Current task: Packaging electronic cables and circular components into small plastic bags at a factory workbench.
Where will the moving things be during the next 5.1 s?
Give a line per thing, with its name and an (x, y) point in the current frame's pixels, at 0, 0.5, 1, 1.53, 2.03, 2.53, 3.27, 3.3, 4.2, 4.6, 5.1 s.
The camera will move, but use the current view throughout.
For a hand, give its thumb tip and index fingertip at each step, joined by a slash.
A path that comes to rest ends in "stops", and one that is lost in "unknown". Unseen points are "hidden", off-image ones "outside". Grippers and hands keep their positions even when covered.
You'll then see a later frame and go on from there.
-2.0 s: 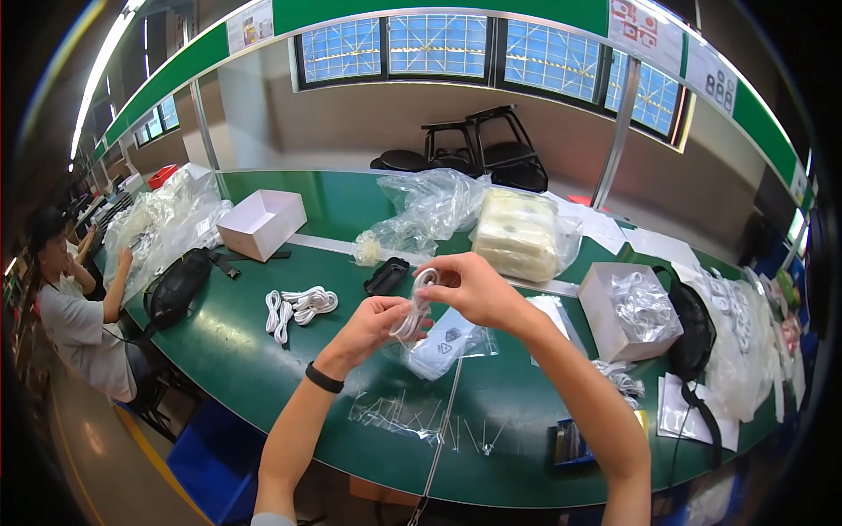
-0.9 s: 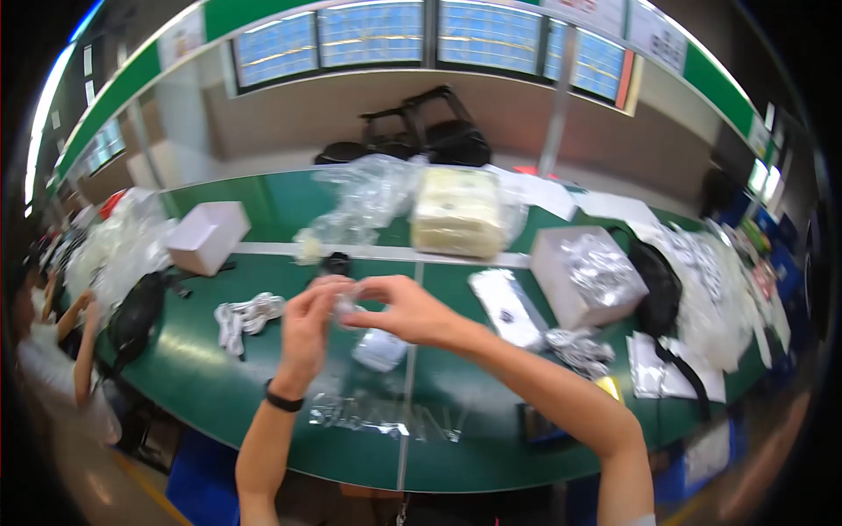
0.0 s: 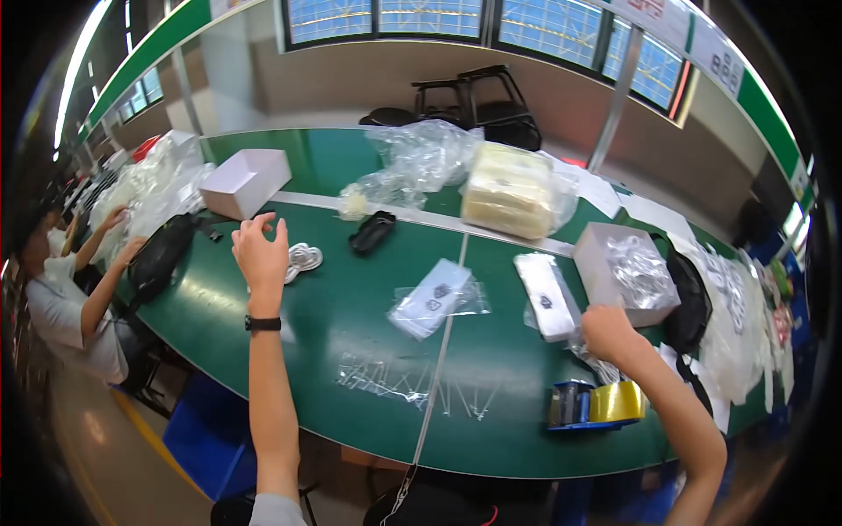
coiled white cable: (303, 262) (300, 261) (322, 231) (365, 256) (393, 276) (400, 283) (465, 232) (465, 232) (449, 258) stops
small clear plastic bag: hidden hidden (423, 312) (448, 320) (433, 268) (422, 254) (425, 291) (424, 291) (421, 297) (417, 315) (407, 314)
left hand: (284, 225)/(276, 219) (302, 270)/(295, 256) (337, 232)/(328, 235) (386, 259)/(364, 265) (428, 287)/(425, 291) (415, 293)/(420, 291) (415, 269)/(417, 276) (414, 270)/(418, 277) (410, 268)/(420, 280) (421, 277)/(432, 295) (419, 275)/(423, 295)
right hand: (586, 339)/(589, 336) (447, 295)/(455, 286) (428, 312)/(438, 304) (466, 329)/(475, 318) (437, 250)/(440, 246) (394, 298)/(404, 276) (474, 236)/(481, 209) (475, 238)/(481, 210) (468, 237)/(463, 236) (460, 234)/(466, 245) (468, 227)/(476, 242)

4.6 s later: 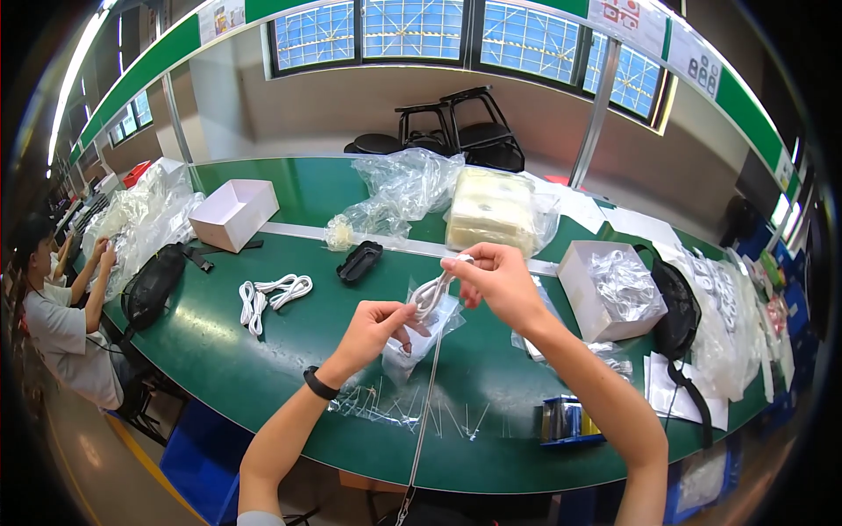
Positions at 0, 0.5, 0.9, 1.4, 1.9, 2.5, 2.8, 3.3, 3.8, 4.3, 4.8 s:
coiled white cable: (435, 288) (439, 288) (435, 300) (429, 295) (422, 319) (409, 327) (405, 318) (369, 401) (388, 366) (564, 293) (585, 367)
small clear plastic bag: (408, 342) (398, 341) (402, 341) (406, 333) (400, 357) (406, 346) (403, 333) (358, 403) (380, 372) (561, 296) (581, 368)
left hand: (410, 305)/(422, 321) (409, 303)/(413, 321) (412, 307)/(414, 328) (400, 292)/(419, 336) (409, 303)/(422, 336) (402, 300)/(425, 309) (389, 291)/(405, 288) (371, 276)/(382, 272) (362, 301)/(369, 299) (353, 331)/(353, 330) (301, 312)/(295, 304)
right hand: (446, 263)/(453, 273) (453, 255)/(462, 269) (444, 266)/(460, 280) (450, 256)/(458, 279) (430, 287)/(437, 303) (416, 324)/(416, 298) (402, 332)/(413, 302) (387, 414)/(363, 387) (388, 362)/(386, 356) (562, 287)/(562, 283) (588, 350)/(590, 349)

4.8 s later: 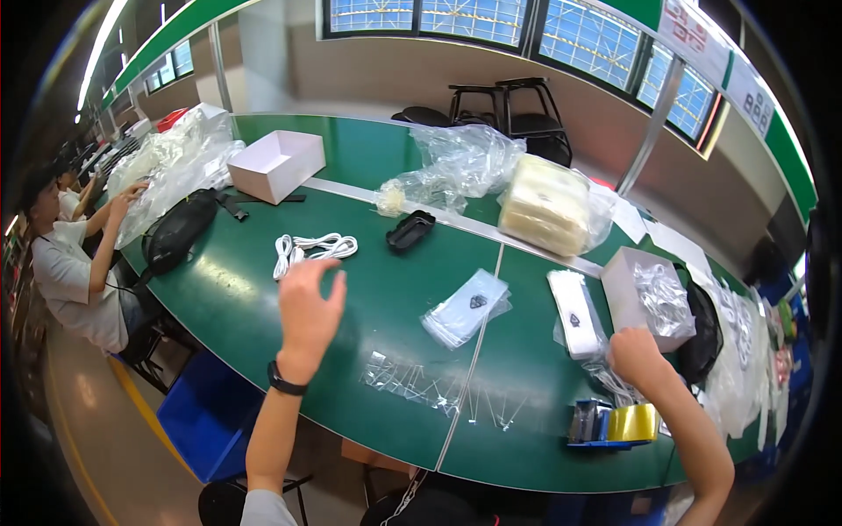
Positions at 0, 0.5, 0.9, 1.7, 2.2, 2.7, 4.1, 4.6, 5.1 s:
coiled white cable: (330, 246) (333, 239) (398, 249) (439, 283) (419, 246) (391, 201) (527, 221) (540, 235) (535, 237)
small clear plastic bag: hidden (451, 313) (443, 304) (470, 298) (453, 272) (515, 232) (492, 269) (469, 255) (471, 281)
left hand: (341, 276)/(335, 266) (334, 249)/(324, 243) (394, 251)/(397, 253) (435, 276)/(441, 288) (413, 245)/(426, 255) (393, 201)/(395, 205) (475, 258)/(473, 252) (457, 240)/(465, 242) (472, 244)/(480, 254)
right hand: (616, 356)/(617, 355) (457, 302)/(466, 284) (454, 299)/(457, 298) (489, 266)/(482, 274) (476, 239)/(464, 246) (544, 218)/(512, 223) (553, 207)/(548, 214) (560, 224)/(552, 221) (546, 233)/(551, 225)

